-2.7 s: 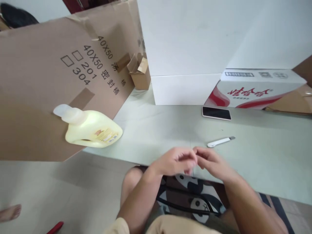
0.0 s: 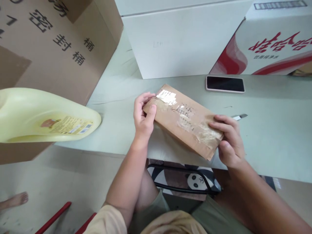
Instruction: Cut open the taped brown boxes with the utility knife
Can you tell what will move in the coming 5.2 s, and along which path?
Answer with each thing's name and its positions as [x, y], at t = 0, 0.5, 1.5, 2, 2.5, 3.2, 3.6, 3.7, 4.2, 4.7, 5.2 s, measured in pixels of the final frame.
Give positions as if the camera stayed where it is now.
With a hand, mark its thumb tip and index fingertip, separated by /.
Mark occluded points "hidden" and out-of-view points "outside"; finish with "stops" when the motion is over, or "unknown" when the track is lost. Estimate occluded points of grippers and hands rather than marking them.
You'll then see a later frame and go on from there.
small brown cardboard box: [183, 122] [187, 123] [201, 121] [188, 131] [188, 131] [188, 131] [193, 132] [191, 132] [188, 132] [183, 132] [183, 131]
white utility knife: [236, 118] [236, 118] [236, 118] [236, 118] [236, 118] [273, 98] [243, 133] [230, 136] [217, 133] [211, 130] [211, 131]
left hand: [154, 107]/[149, 94] [150, 106]/[156, 99] [179, 126]/[174, 141] [167, 125]/[170, 104] [165, 125]/[177, 110] [166, 125]/[178, 112] [169, 127]/[180, 112] stops
right hand: [222, 142]/[209, 125] [236, 142]/[225, 117] [234, 135]/[215, 118] [217, 143]/[202, 130] [218, 144]/[201, 128] [253, 106]/[253, 100] [223, 132]/[224, 128] [212, 134]/[210, 133] [203, 131]/[203, 129] [198, 128]/[198, 129] [198, 130]/[198, 129]

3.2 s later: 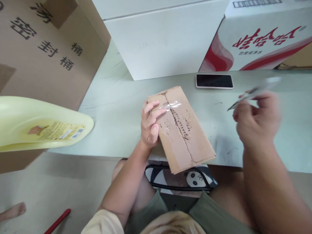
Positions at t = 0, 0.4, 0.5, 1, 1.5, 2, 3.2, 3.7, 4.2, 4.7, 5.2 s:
small brown cardboard box: [179, 130] [180, 130] [178, 130] [176, 131] [174, 130] [174, 130] [186, 128] [172, 125] [170, 99] [168, 106] [170, 99]
white utility knife: [254, 93] [220, 129] [209, 132] [199, 130] [193, 127] [193, 129] hidden [220, 106] [223, 108] stops
left hand: [154, 125]/[166, 111] [157, 127]/[167, 112] [157, 127]/[167, 112] [156, 127]/[166, 111] [156, 126]/[166, 111] [156, 126]/[167, 112] [156, 127]/[166, 112] [145, 122]/[154, 107] [130, 105]/[138, 98] [142, 124]/[149, 107] [161, 119]/[160, 111]
right hand: [238, 102]/[237, 96] [202, 129]/[203, 125] [194, 131]/[192, 130] [186, 129]/[187, 127] [183, 127]/[182, 127] [183, 128]/[182, 128] unknown

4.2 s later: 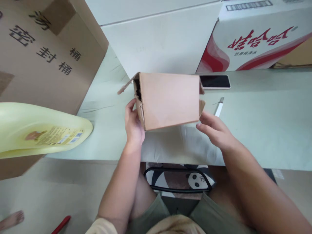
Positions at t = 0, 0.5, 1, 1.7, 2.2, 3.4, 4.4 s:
small brown cardboard box: [168, 101] [166, 108] [168, 100] [163, 95] [170, 97] [171, 118] [184, 140]
left hand: [128, 108]/[137, 101] [141, 126]/[148, 109] [159, 121]/[159, 113] [158, 115]/[151, 111] [142, 106]/[143, 110] [137, 106]/[134, 108] [145, 112]/[154, 117]
right hand: [194, 123]/[186, 117] [200, 120]/[192, 115] [187, 126]/[194, 100] [195, 114]/[198, 116] [204, 114]/[206, 97] [215, 112]/[207, 109] [208, 110]/[215, 98]

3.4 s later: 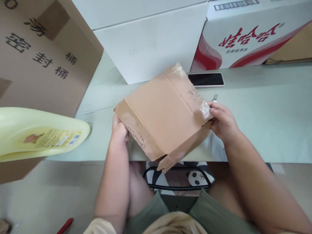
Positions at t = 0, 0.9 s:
small brown cardboard box: [165, 117] [178, 138]
left hand: [132, 106]/[129, 109] [138, 113]/[149, 117]
right hand: [206, 110]/[200, 106] [201, 108]/[208, 96]

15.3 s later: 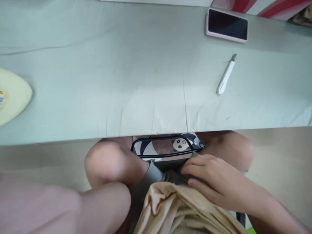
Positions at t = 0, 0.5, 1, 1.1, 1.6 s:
right hand: [185, 180]/[181, 182] [183, 182]/[173, 176] [189, 181]/[175, 173] [186, 180]/[174, 173] [50, 19]/[58, 30]

